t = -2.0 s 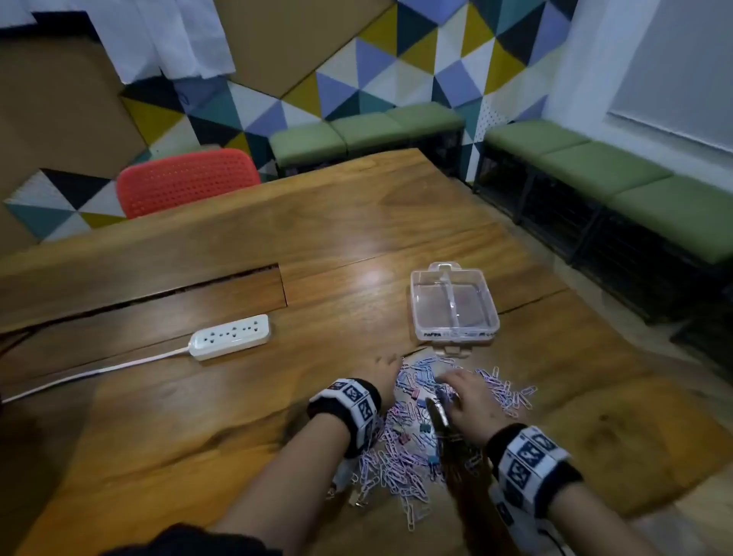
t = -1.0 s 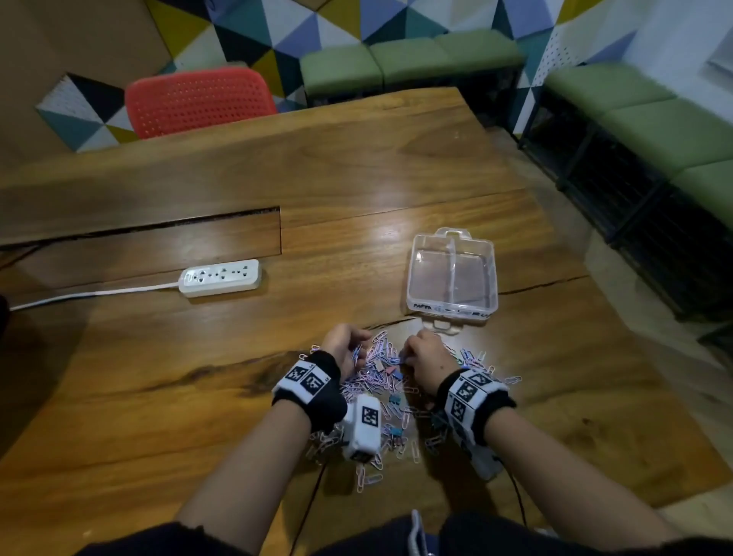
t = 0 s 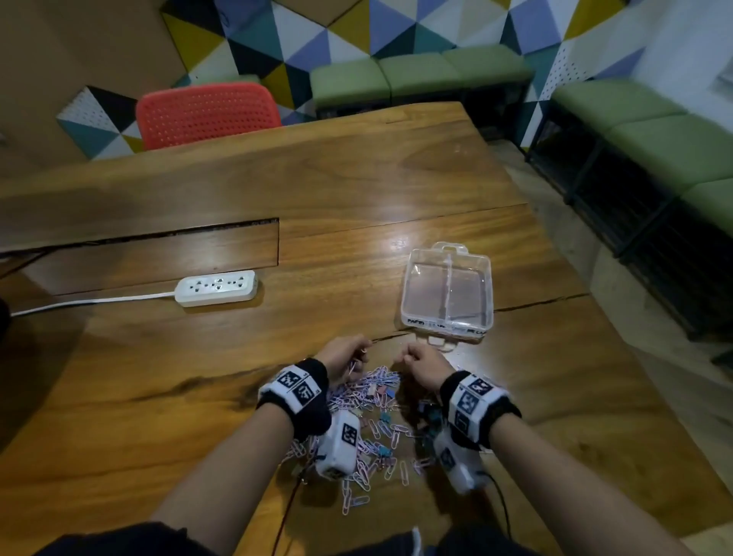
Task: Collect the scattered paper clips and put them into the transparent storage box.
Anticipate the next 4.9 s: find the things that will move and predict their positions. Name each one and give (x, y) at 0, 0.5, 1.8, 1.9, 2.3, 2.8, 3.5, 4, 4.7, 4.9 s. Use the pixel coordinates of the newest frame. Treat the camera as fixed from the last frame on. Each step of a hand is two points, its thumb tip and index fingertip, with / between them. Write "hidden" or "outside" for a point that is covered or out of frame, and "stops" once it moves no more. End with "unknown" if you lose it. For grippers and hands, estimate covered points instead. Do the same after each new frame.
left hand: (370, 344)/(365, 349) (372, 357)/(362, 370) (380, 355)/(390, 360) (386, 352)/(390, 364) (420, 371)/(414, 384) (409, 399)/(397, 410) (415, 396)/(400, 406) (405, 431)/(391, 416) (380, 386)/(393, 390) (367, 381)/(373, 392)
right hand: (404, 357)/(395, 367) (386, 377)/(388, 375) (417, 372)/(429, 369) (418, 368)/(427, 372) (431, 359)/(429, 357) (460, 391)/(457, 404) (432, 409)/(445, 414) (433, 401)/(445, 411) (429, 377)/(423, 383) (410, 375)/(406, 388)

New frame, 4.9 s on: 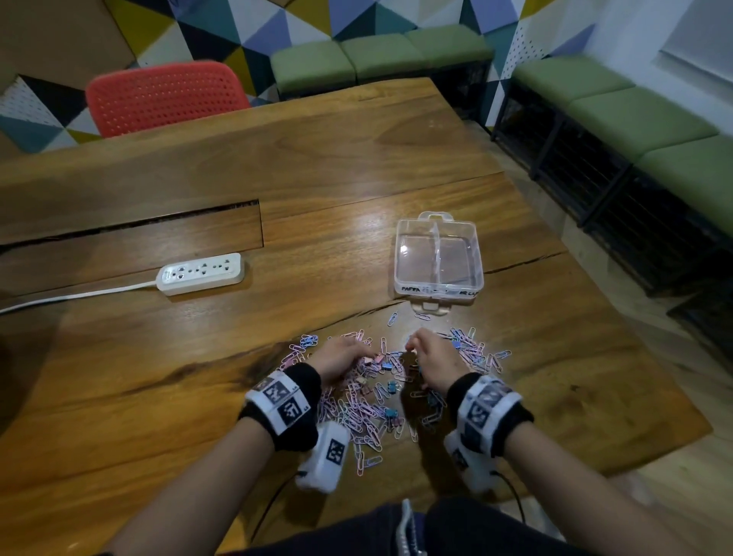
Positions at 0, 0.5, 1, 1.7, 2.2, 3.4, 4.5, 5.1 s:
left hand: (371, 348)/(377, 358) (366, 408)/(348, 378) (355, 359)/(351, 374) (417, 249)/(420, 252) (406, 278)/(411, 276) (418, 337)/(424, 335) (448, 345)/(441, 336) (430, 332)/(428, 336)
right hand: (411, 338)/(408, 352) (398, 370)/(406, 367) (417, 297)/(418, 302) (447, 263)/(439, 261) (419, 329)/(416, 314) (464, 366)/(469, 340) (479, 314)/(479, 324) (447, 342)/(447, 335)

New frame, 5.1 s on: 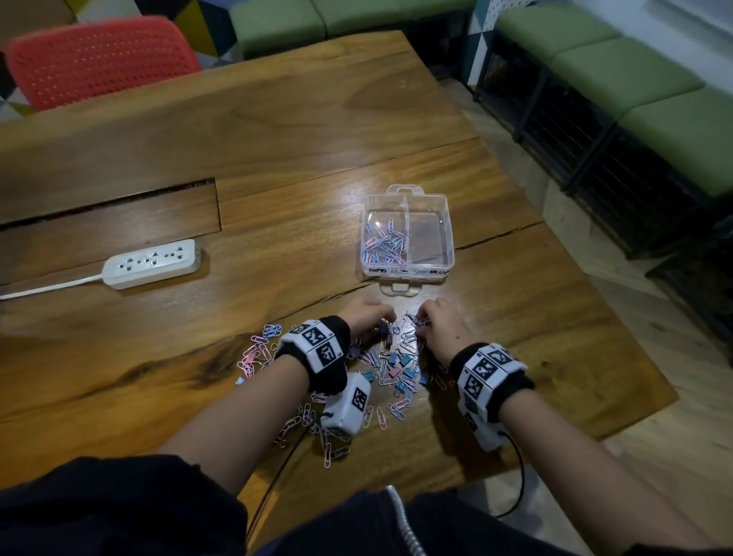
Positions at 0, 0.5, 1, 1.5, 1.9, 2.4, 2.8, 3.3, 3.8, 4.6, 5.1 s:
bunch of pastel paper clips: hidden (369, 313) hidden hidden hidden hidden (383, 329) (387, 328) hidden hidden (368, 316)
bunch of pastel paper clips: (444, 322) (432, 321) hidden hidden hidden (471, 331) (478, 331) (487, 332) (495, 332) hidden hidden
left hand: (398, 316)/(395, 321) (376, 296)/(375, 305) (409, 292)/(412, 314) (416, 330)/(402, 321) (400, 320)/(390, 321) (413, 339)/(391, 337) (400, 300)/(396, 315) (401, 305)/(400, 319) (459, 376)/(440, 357) (426, 331)/(418, 347) (387, 288)/(383, 306)
right hand: (417, 324)/(418, 316) (435, 327)/(421, 315) (444, 331)/(438, 330) (440, 313)/(441, 330) (422, 342)/(428, 341) (450, 336)/(451, 333) (457, 342)/(457, 357) (449, 366)/(455, 370) (479, 310)/(476, 317) (452, 337)/(454, 337) (421, 303)/(427, 317)

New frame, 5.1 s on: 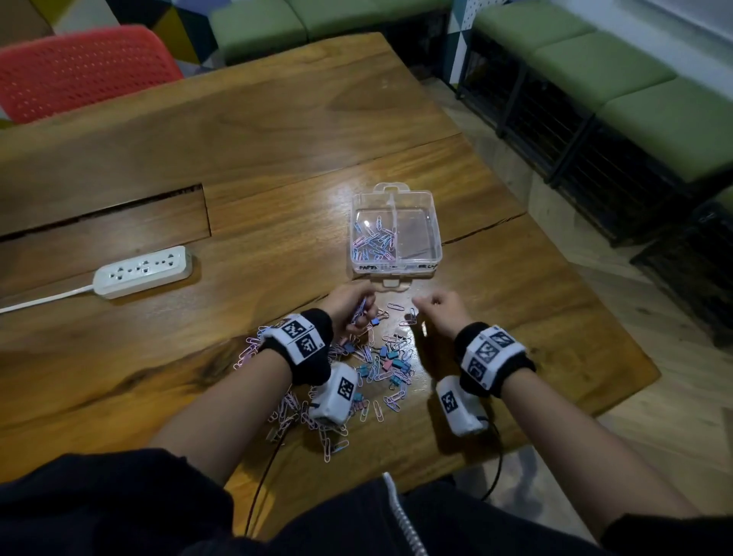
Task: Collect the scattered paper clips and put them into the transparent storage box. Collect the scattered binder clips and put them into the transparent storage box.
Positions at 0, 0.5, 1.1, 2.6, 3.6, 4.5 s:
bunch of pastel paper clips: (360, 312) hidden hidden (354, 248) hidden hidden
bunch of pastel paper clips: hidden hidden hidden (409, 303) (375, 223) hidden
left hand: (377, 284)/(374, 302) (379, 322)/(369, 315) (381, 314)/(369, 311) (363, 222)/(374, 233) (368, 352)/(383, 331) (365, 351)/(371, 350)
right hand: (411, 298)/(418, 311) (414, 325)/(415, 325) (416, 301)/(401, 298) (396, 290)/(392, 293) (364, 229)/(367, 230) (408, 321)/(409, 321)

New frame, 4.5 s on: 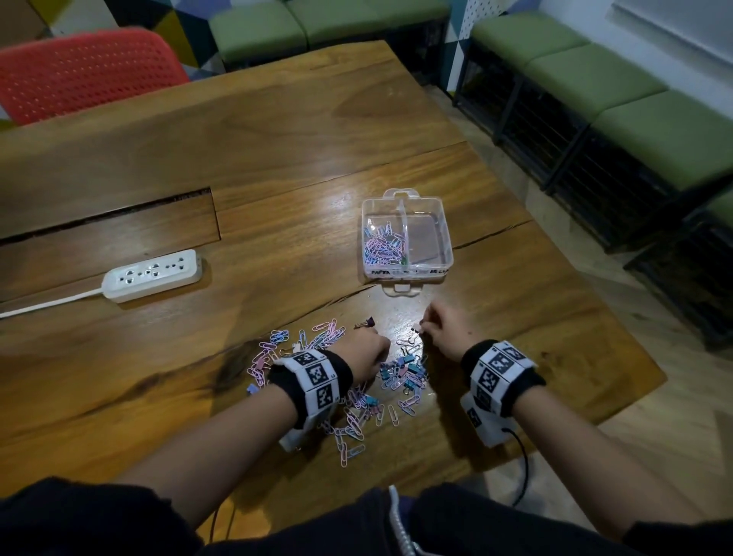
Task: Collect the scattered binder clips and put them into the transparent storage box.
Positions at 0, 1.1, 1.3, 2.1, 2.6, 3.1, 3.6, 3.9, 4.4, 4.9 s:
bunch of pastel paper clips: hidden hidden hidden (375, 337) (375, 346) (375, 356) (375, 367) (369, 365) (361, 361) (352, 357)
left hand: (380, 355)/(384, 354) (394, 312)/(390, 326) (404, 329)/(398, 327) (385, 320)/(385, 322) (402, 362)/(390, 355) (399, 369)/(389, 362) (387, 350)/(393, 353) (401, 365)/(402, 377) (415, 387)/(401, 369) (364, 340)/(359, 344)
right hand: (421, 325)/(422, 325) (418, 363)/(419, 349) (419, 359)/(414, 345) (421, 355)/(421, 353) (437, 357)/(436, 354) (413, 371)/(420, 367) (434, 356)/(430, 346) (444, 330)/(451, 350) (423, 375)/(432, 375) (421, 403)/(405, 399)

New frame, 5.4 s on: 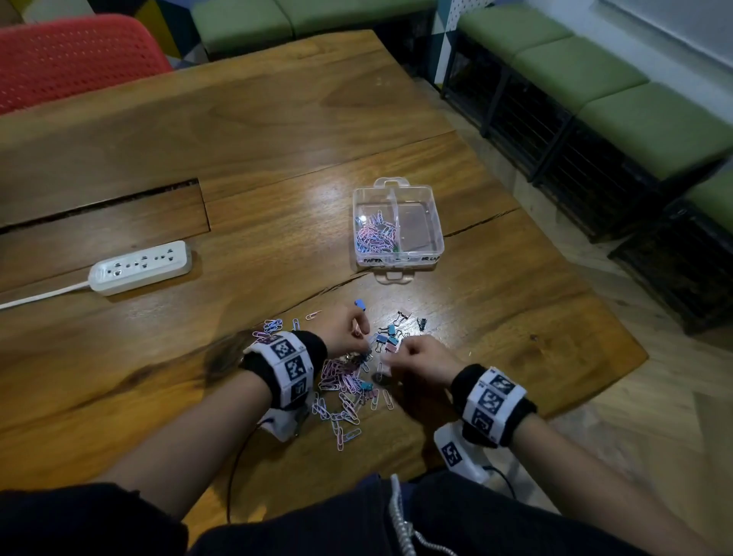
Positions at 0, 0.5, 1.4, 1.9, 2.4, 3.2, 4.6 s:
bunch of pastel paper clips: hidden hidden (347, 329) hidden hidden (340, 352) (334, 356)
bunch of pastel paper clips: hidden hidden (401, 338) (401, 349) (401, 362) hidden hidden
left hand: (371, 343)/(366, 337) (389, 345)/(381, 321) (363, 305)/(360, 313) (362, 335)/(357, 321) (364, 337)/(357, 326) (358, 336)/(353, 338) (346, 335)/(350, 338)
right hand: (379, 358)/(401, 362) (390, 366)/(396, 365) (403, 338)/(392, 336) (369, 361)/(374, 350) (399, 360)/(388, 361) (381, 388)/(374, 374) (370, 362)/(374, 354)

